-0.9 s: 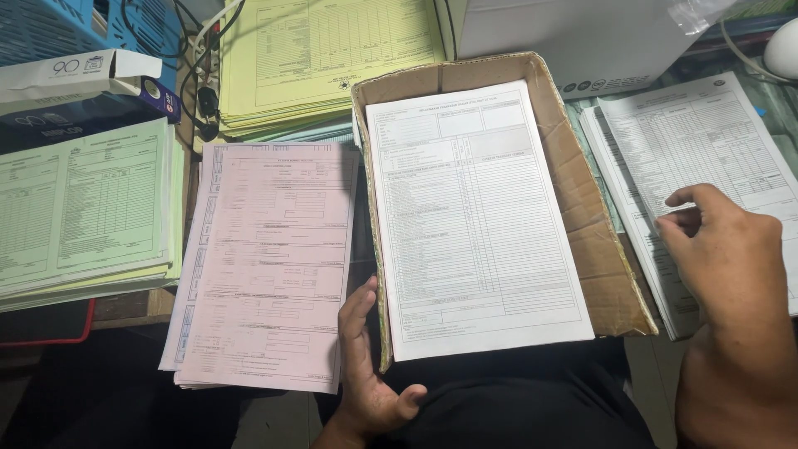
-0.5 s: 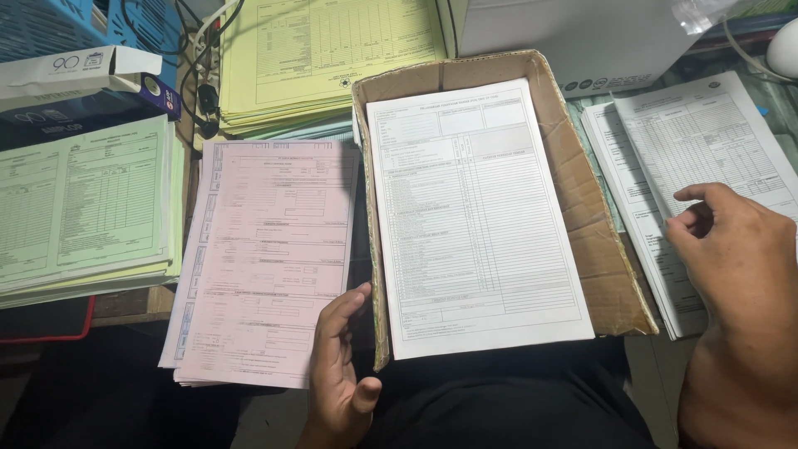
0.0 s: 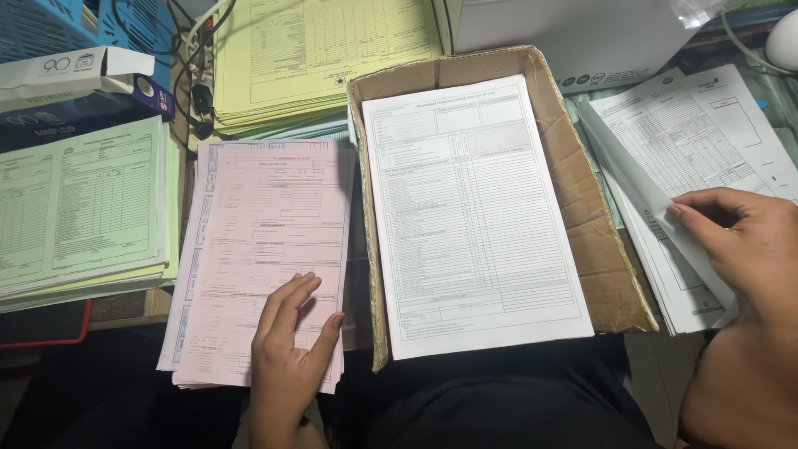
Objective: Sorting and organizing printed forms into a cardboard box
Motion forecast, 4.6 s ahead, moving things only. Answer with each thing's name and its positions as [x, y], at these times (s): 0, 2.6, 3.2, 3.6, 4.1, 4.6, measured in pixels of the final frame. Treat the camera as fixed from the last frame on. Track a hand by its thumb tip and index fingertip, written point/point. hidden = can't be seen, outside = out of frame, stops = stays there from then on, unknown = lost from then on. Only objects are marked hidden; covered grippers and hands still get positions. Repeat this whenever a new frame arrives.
pink printed form sheet: [267, 263] [460, 219] [419, 149] [419, 149] hidden hidden
white checklist form with dense grid: [704, 181] [596, 229] [466, 260] [463, 249] [466, 213] [473, 214]
left hand: [337, 316]/[318, 280] [488, 339]/[498, 320] [439, 436]/[445, 419] [404, 444]/[385, 369] outside/[370, 338] [346, 376]/[346, 275]
right hand: [674, 206]/[674, 200] [705, 349]/[667, 286] [517, 375]/[478, 335] [484, 385]/[453, 354] [490, 367]/[446, 306] [628, 233]/[619, 199]

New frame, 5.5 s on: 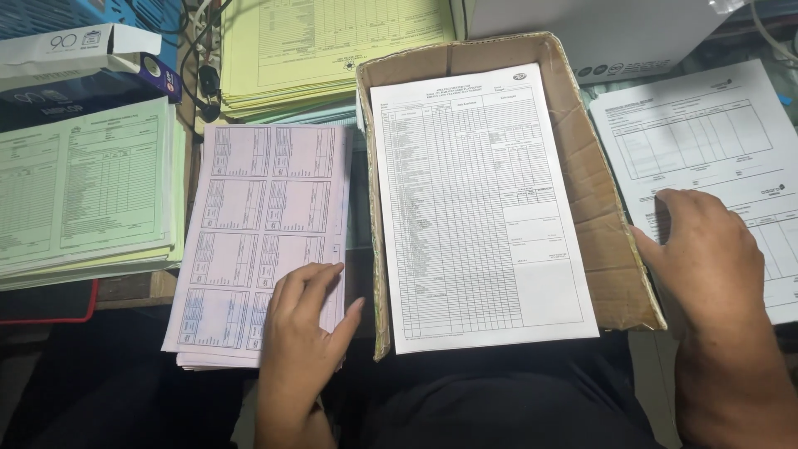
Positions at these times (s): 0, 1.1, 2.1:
white form with two tables: [711, 185] [720, 184] [688, 183]
left hand: [359, 302]/[341, 265] [355, 303]/[338, 271] [339, 285]/[316, 264]
right hand: [629, 232]/[665, 232] [679, 218]/[682, 196] [665, 202]/[684, 193]

